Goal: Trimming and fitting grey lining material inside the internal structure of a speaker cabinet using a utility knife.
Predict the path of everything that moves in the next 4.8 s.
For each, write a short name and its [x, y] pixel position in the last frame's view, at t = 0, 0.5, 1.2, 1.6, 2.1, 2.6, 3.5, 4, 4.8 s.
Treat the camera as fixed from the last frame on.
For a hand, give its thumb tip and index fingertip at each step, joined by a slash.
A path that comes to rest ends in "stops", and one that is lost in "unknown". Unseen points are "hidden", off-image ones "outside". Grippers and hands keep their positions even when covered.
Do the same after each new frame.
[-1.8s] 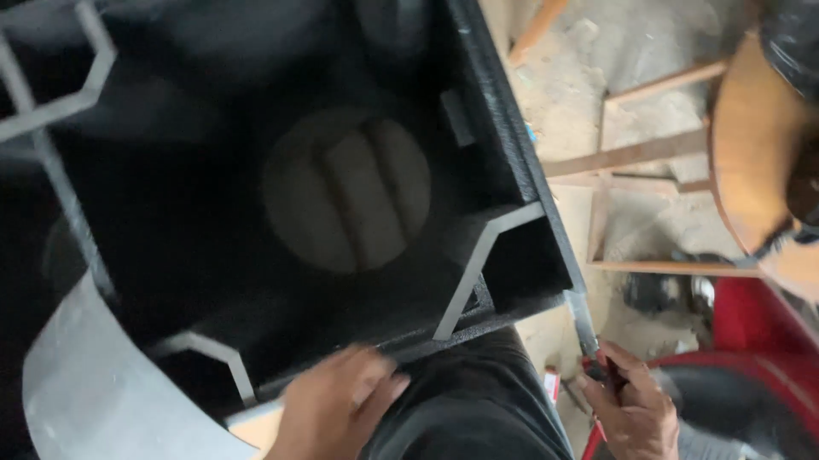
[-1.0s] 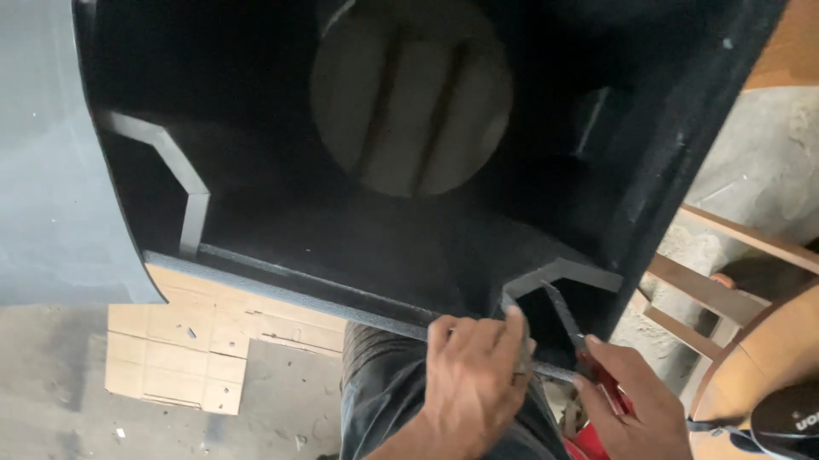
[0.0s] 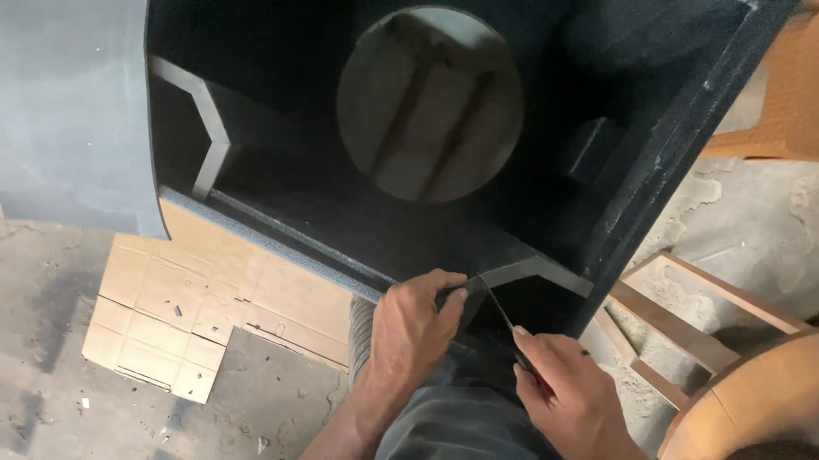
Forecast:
red utility knife: [520, 349] [512, 341] [552, 366] [559, 343] [539, 278] [546, 310] [521, 352] [538, 285] [525, 280]
short grey lining strip: [454, 293] [451, 290] [447, 299] [478, 350] [483, 300] [486, 318] [414, 348] [490, 291] [475, 298]
left hand: [457, 290]/[463, 277] [458, 286]/[463, 278] [449, 302]/[458, 290] [483, 372]/[463, 337] [429, 364]/[425, 361] [473, 335]/[476, 306] [419, 351]/[424, 337] [472, 321]/[474, 265] [457, 304]/[467, 270]
right hand: [514, 372]/[517, 333] [511, 362]/[509, 322] [554, 392]/[553, 346] [515, 347]/[510, 346] [502, 294]/[512, 291] [505, 331]/[506, 308] [492, 367]/[503, 331] [494, 295]/[497, 275] [492, 291]/[493, 284]

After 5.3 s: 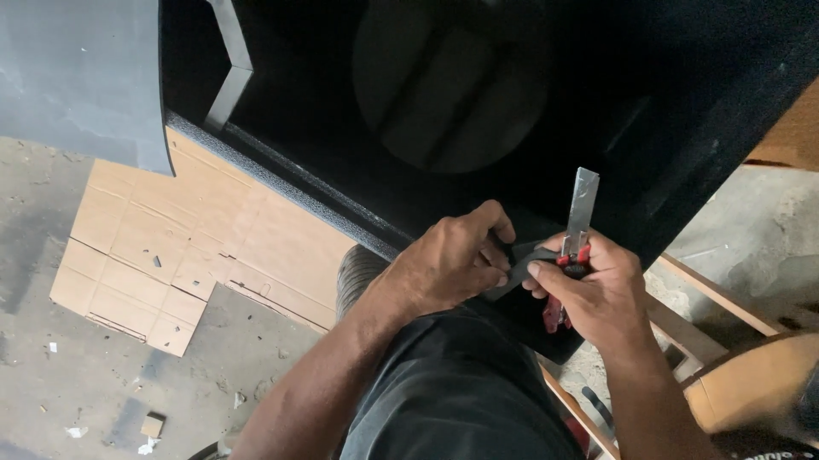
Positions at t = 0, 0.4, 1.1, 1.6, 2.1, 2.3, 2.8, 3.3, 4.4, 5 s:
red utility knife: [573, 257] [569, 258] [571, 251] [570, 252] [569, 249] [570, 249] [571, 241] [618, 268] [559, 314] [547, 304]
short grey lining strip: [518, 272] [516, 272] [513, 271] [512, 270] [513, 266] [514, 261] [517, 247] [523, 236] [505, 266] [504, 262]
left hand: [499, 275]/[512, 238] [497, 274]/[507, 244] [505, 294]/[477, 296] [510, 291]/[484, 290] [506, 282]/[483, 290] [511, 277]/[489, 283] [510, 261]/[498, 255] [525, 241]/[521, 218] [538, 238]/[538, 232] [536, 235]/[532, 231]
right hand: [535, 264]/[537, 256] [533, 272]/[535, 265] [530, 268]/[533, 253] [532, 269]/[534, 249] [530, 270]/[531, 249] [529, 268]/[534, 243] [531, 256]/[539, 241] [573, 291]/[604, 255] [546, 348]/[559, 304] [540, 330]/[551, 294]

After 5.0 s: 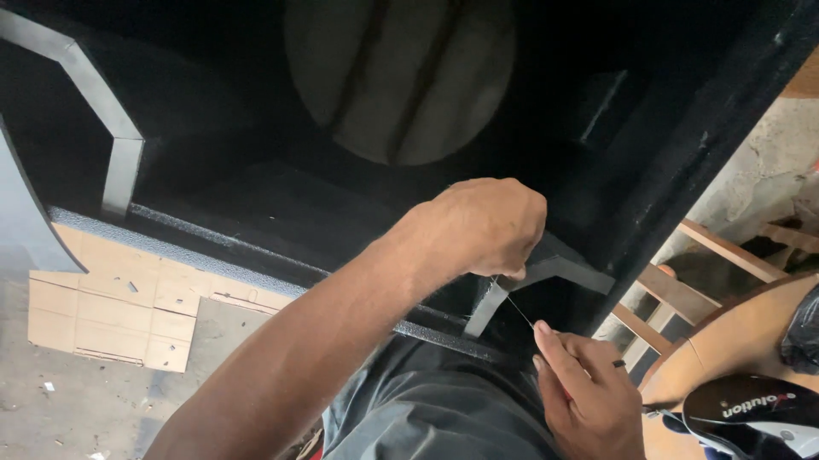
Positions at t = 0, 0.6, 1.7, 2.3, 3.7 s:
red utility knife: [537, 335] [530, 323] [540, 338] [596, 354] [561, 287]
left hand: [518, 272]/[514, 267] [533, 271]/[515, 278] [533, 286]/[525, 280] [511, 309]/[504, 292] [501, 336]/[490, 335]
right hand: [533, 362]/[541, 327] [532, 350]/[531, 320] [549, 369]/[546, 336] [562, 354]/[572, 323] [537, 302]/[531, 284]

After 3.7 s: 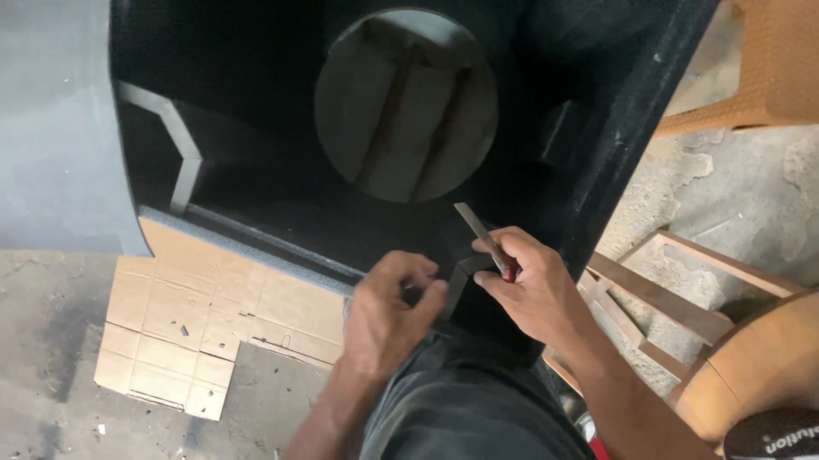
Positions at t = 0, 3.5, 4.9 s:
red utility knife: [502, 261] [551, 297] hidden
grey lining sheet: [61, 134] [61, 134] [92, 237]
left hand: [438, 289]/[428, 288] [237, 394]/[203, 370] unknown
right hand: [483, 275]/[477, 260] [543, 300]/[523, 293] outside

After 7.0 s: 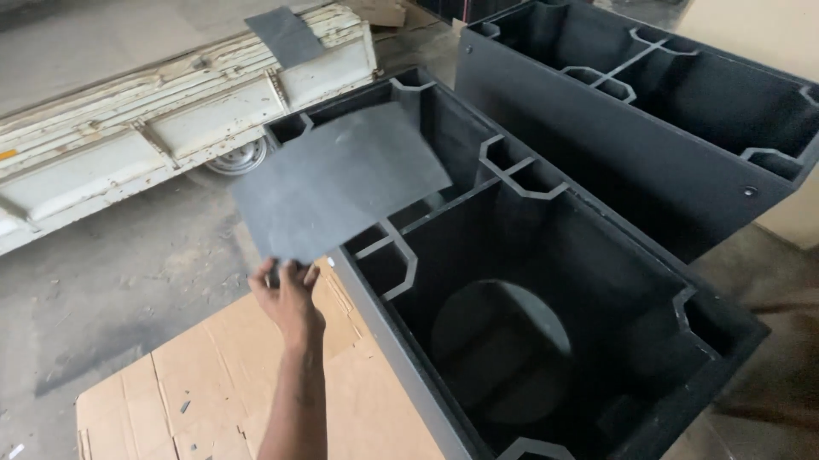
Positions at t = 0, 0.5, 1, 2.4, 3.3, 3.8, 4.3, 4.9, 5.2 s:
red utility knife: hidden hidden hidden outside [770, 268] [757, 271] [759, 262] [760, 300] [756, 302]
grey lining sheet: [339, 181] [364, 261] [380, 270] stops
long grey lining strip: hidden hidden hidden [803, 378] [676, 314] [668, 313] [666, 314] [674, 311] [667, 314]
left hand: [292, 261]/[272, 261] [345, 308]/[300, 329] [707, 373]/[646, 332] outside/[792, 354] [710, 285]/[702, 275] [704, 282]/[698, 273] [701, 281]/[695, 274] [686, 292]/[679, 302] [680, 294]/[671, 301]

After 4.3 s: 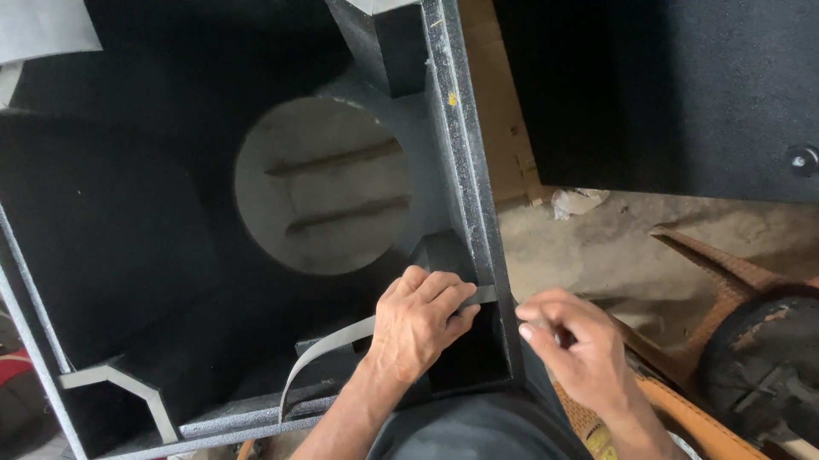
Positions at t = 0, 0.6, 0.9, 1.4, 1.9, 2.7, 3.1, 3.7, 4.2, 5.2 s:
red utility knife: [559, 332] [511, 368] [508, 365] [506, 364] [507, 360] [491, 361] [469, 364] [454, 366] [457, 366] [466, 306]
long grey lining strip: [356, 331] [392, 321] [388, 315] [331, 341] [330, 337] [381, 307] [381, 307] [307, 342] [310, 349] [412, 333]
left hand: [474, 299]/[468, 289] [420, 313]/[410, 313] [414, 307]/[412, 300] [427, 303]/[417, 308] [425, 297]/[423, 307] [415, 309]/[411, 297] [408, 305]/[410, 309] [405, 303]/[410, 313] [409, 309]/[414, 314] [398, 357]/[398, 350]
right hand: [525, 328]/[521, 327] [498, 357]/[486, 321] [508, 356]/[486, 321] [506, 351]/[486, 320] [502, 350]/[486, 320] [490, 378]/[488, 336] [460, 366]/[462, 338] [449, 367]/[443, 338] [453, 373]/[448, 337] [436, 314]/[447, 328]

